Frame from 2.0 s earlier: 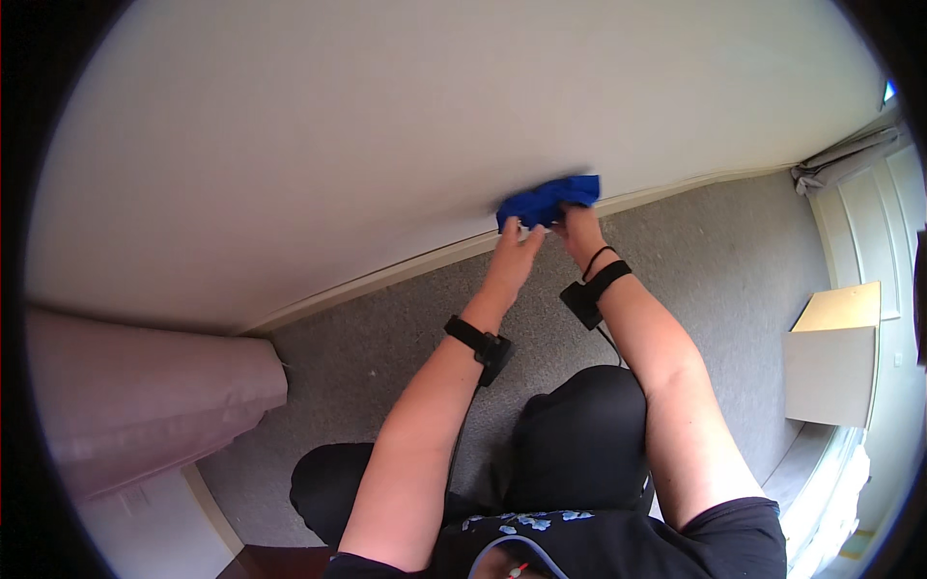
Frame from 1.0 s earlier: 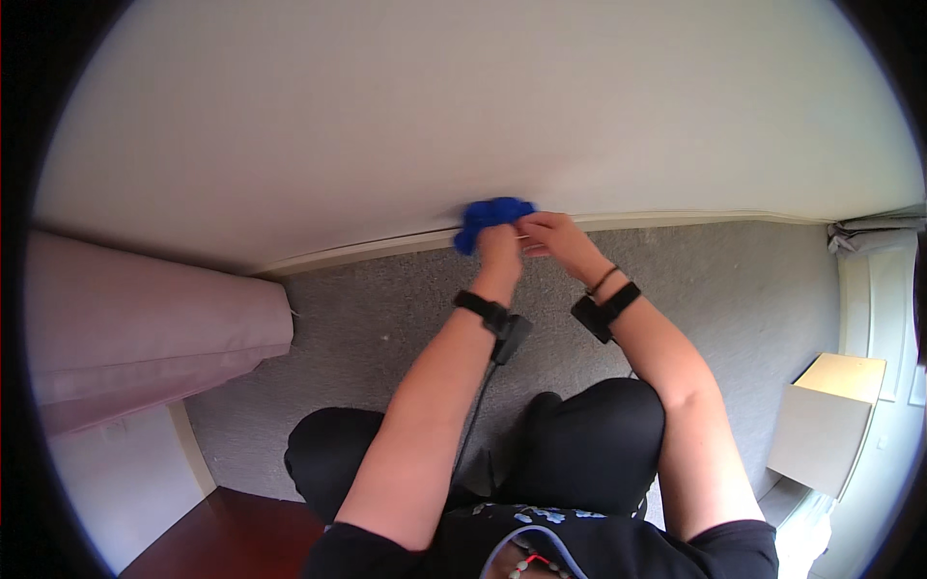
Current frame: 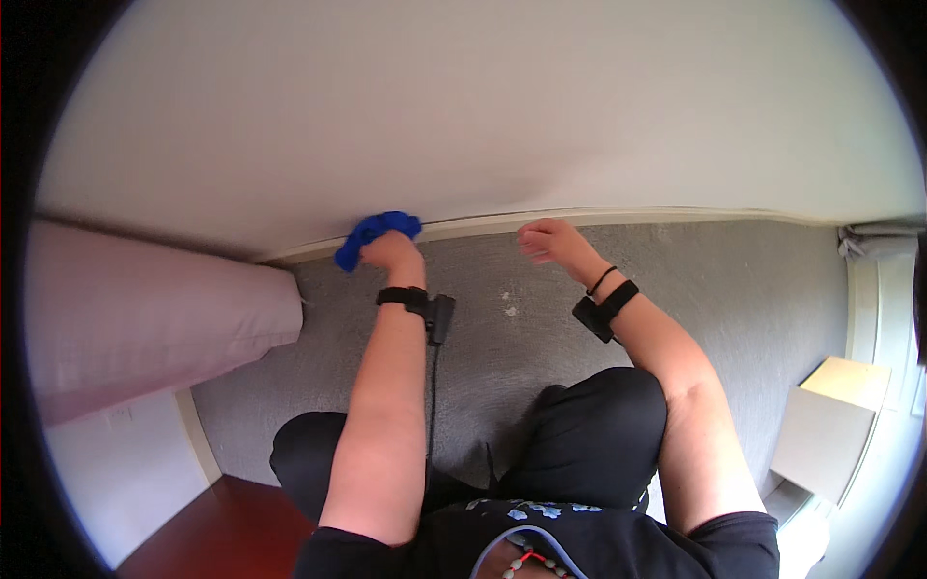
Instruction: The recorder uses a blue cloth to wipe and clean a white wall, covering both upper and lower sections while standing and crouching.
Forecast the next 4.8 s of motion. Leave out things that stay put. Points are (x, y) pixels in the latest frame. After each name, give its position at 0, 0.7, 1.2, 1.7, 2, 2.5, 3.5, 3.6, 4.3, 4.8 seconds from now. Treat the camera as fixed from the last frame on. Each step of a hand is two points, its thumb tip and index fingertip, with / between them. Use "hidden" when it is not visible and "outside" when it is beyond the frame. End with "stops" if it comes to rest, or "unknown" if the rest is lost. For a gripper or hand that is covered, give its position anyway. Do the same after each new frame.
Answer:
blue cloth: (375, 233) (571, 217) (655, 212) (516, 218) (574, 213) (512, 198) (372, 157) (360, 151) hidden hidden
left hand: (377, 221)/(383, 213) (543, 236)/(535, 228) (509, 250)/(509, 248) (508, 245)/(510, 244) (508, 241)/(510, 239) (525, 208)/(528, 203) (353, 163)/(342, 161) (341, 156)/(330, 158) unknown
right hand: (528, 233)/(523, 232) (576, 236)/(586, 233) (657, 214)/(667, 205) (537, 234)/(540, 227) (595, 220)/(596, 210) (546, 190)/(542, 181) (436, 150)/(415, 158) (425, 148)/(405, 155) unknown

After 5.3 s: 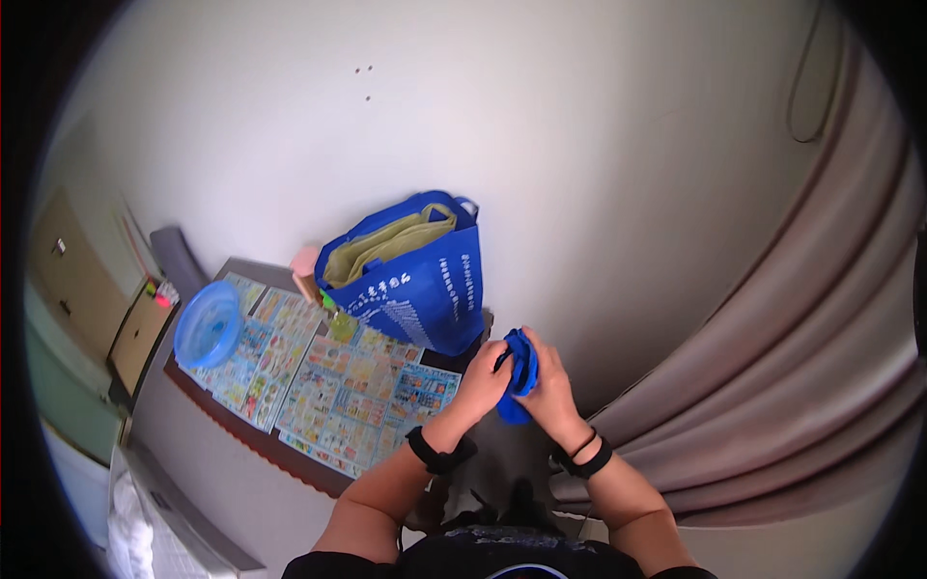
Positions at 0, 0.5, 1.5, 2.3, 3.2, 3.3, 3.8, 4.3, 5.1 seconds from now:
blue cloth: (519, 373) (534, 343) (535, 264) (497, 191) (481, 91) (496, 85) outside outside outside
blue tote bag with white lettering: (408, 278) (408, 278) (332, 261) (267, 324) (256, 315) stops
left hand: (516, 356)/(515, 345) (396, 296)/(373, 234) (281, 225)/(272, 220) (234, 310)/(232, 303) (479, 110)/(501, 61) (482, 95)/(510, 52) outside (558, 28)/outside outside
right hand: (513, 387)/(534, 332) (533, 346)/(535, 307) (533, 265)/(538, 232) (507, 185)/(502, 154) (502, 98)/(488, 60) (529, 96)/(512, 64) (591, 6)/outside (580, 18)/outside (570, 93)/(557, 58)

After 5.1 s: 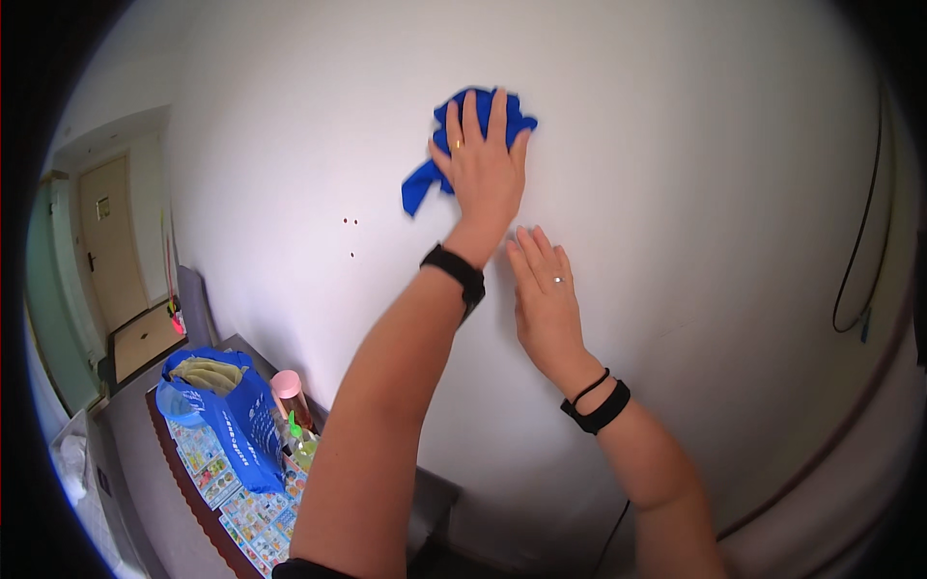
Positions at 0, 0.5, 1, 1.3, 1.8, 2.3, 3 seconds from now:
blue cloth: (475, 136) (456, 184) (437, 143) (432, 142) (411, 180) (381, 174) (351, 153)
left hand: (528, 135)/(505, 94) (495, 208)/(481, 164) (472, 157)/(468, 114) (464, 157)/(453, 118) (440, 192)/(429, 154) (406, 184)/(394, 153) (373, 149)/(358, 124)
right hand: (536, 287)/(519, 245) (524, 276)/(521, 231) (489, 291)/(483, 241) (483, 285)/(474, 236) (465, 293)/(456, 248) (461, 287)/(449, 245) unknown

